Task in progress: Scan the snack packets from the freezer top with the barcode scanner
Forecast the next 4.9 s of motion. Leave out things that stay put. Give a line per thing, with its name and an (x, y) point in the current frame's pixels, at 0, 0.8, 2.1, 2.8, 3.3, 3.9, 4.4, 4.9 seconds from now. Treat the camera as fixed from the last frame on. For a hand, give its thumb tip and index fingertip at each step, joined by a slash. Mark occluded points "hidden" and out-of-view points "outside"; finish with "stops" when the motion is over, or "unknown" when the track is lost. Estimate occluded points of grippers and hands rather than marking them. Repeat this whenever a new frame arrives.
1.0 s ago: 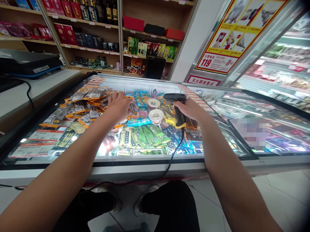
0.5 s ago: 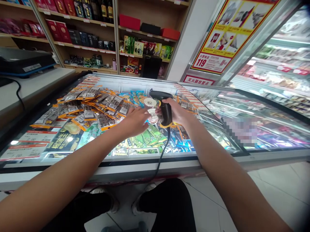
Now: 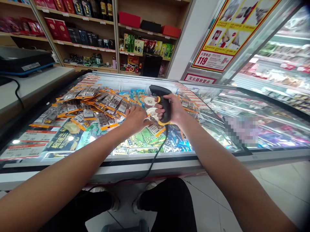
black and yellow barcode scanner: (164, 102) (174, 105) (167, 108) (162, 106) (174, 115) (174, 100) (167, 102) (173, 111)
orange-edged snack packet: (149, 121) (137, 103) (125, 103) (125, 103) hidden hidden hidden hidden
orange-edged snack packet: hidden hidden (158, 113) (151, 119) (137, 109) (125, 103) stops
orange-edged snack packet: hidden hidden hidden hidden hidden hidden (154, 115) (148, 117)
left hand: (152, 122)/(146, 118) (141, 108)/(141, 96) (146, 122)/(149, 116) (156, 130)/(149, 110) (138, 117)/(137, 102) (128, 110)/(127, 100) (151, 127)/(158, 118) (156, 143)/(157, 123)
right hand: (163, 97)/(160, 99) (170, 104)/(169, 106) (164, 102)/(167, 107) (159, 99)/(155, 104) (165, 111)/(169, 119) (171, 93)/(171, 102) (165, 95)/(158, 105) (165, 104)/(168, 113)

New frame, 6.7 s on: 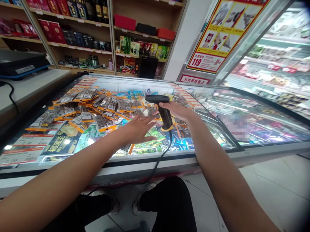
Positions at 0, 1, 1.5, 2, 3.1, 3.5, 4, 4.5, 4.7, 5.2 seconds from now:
black and yellow barcode scanner: (163, 110) (176, 120) (170, 107) (165, 106) (176, 110) (175, 107) (166, 108) (173, 114) (174, 114) (182, 103)
orange-edged snack packet: (152, 112) (147, 112) (135, 103) (135, 103) hidden hidden hidden hidden hidden hidden
orange-edged snack packet: hidden hidden hidden (148, 112) (140, 111) (130, 110) (127, 109) hidden hidden hidden
orange-edged snack packet: hidden hidden hidden hidden hidden hidden (158, 115) (147, 108) (147, 108) (142, 104)
left hand: (156, 139)/(158, 124) (158, 136)/(156, 120) (150, 129)/(148, 115) (153, 138)/(156, 121) (157, 134)/(148, 118) (152, 129)/(144, 115) (157, 140)/(158, 123) (158, 131)/(151, 114) (158, 131)/(151, 115) (155, 126)/(145, 112)
right hand: (158, 104)/(159, 110) (170, 114)/(172, 122) (165, 104)/(167, 110) (161, 102)/(159, 107) (171, 104)/(174, 109) (171, 101)/(174, 106) (162, 103)/(160, 108) (164, 107)/(168, 113) (164, 107)/(168, 113) (178, 97)/(178, 103)

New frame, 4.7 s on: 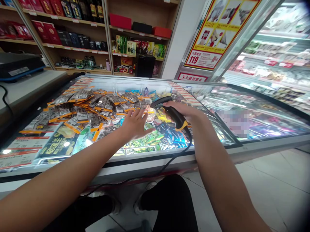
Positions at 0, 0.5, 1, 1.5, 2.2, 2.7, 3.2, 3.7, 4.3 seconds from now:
black and yellow barcode scanner: (171, 111) (179, 100) (169, 101) (171, 105) (167, 107) (172, 113) (173, 103) stops
orange-edged snack packet: (144, 106) (139, 103) (137, 103) (137, 103) (137, 103) hidden hidden hidden hidden
orange-edged snack packet: hidden hidden hidden (160, 108) (156, 116) (141, 104) (139, 103) stops
orange-edged snack packet: hidden hidden hidden (164, 125) (164, 134) (164, 134) (164, 134) (158, 124) (151, 114)
left hand: (156, 129)/(149, 113) (153, 124)/(143, 111) (155, 133)/(155, 117) (155, 134)/(153, 117) (160, 149)/(157, 126) (155, 128)/(145, 112) (155, 131)/(152, 119) (156, 135)/(152, 125) (152, 134)/(154, 122)
right hand: (160, 105)/(165, 111) (175, 94)/(175, 101) (167, 95)/(164, 100) (167, 99)/(167, 103) (161, 102)/(162, 106) (163, 105)/(166, 111) (167, 97)/(167, 103) (170, 93)/(170, 99) (169, 94)/(169, 101)

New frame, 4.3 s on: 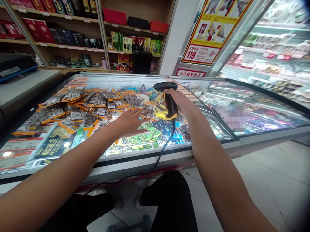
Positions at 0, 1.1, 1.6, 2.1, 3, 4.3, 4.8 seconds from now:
black and yellow barcode scanner: (169, 97) (180, 98) (164, 98) (169, 107) (177, 97) (177, 113) (181, 117)
orange-edged snack packet: (147, 111) (127, 101) (122, 112) (122, 112) hidden hidden hidden
orange-edged snack packet: hidden hidden (155, 107) (151, 112) (142, 106) (124, 112) (124, 112)
left hand: (149, 131)/(151, 119) (145, 118)/(137, 106) (155, 137)/(157, 120) (155, 136)/(155, 119) (152, 129)/(151, 115) (164, 143)/(166, 124) (164, 147)/(165, 126)
right hand: (165, 90)/(166, 98) (175, 91)/(177, 97) (162, 90)/(160, 96) (159, 99)/(163, 105) (174, 90)/(173, 96) (170, 104)/(169, 109) (170, 107)/(172, 115)

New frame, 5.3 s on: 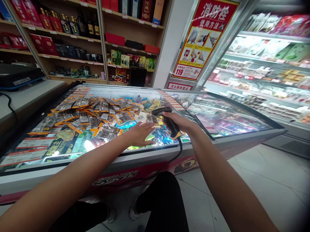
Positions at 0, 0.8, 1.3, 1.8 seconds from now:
orange-edged snack packet: (151, 119) (143, 116) stops
orange-edged snack packet: hidden (159, 128) (154, 119) (152, 119)

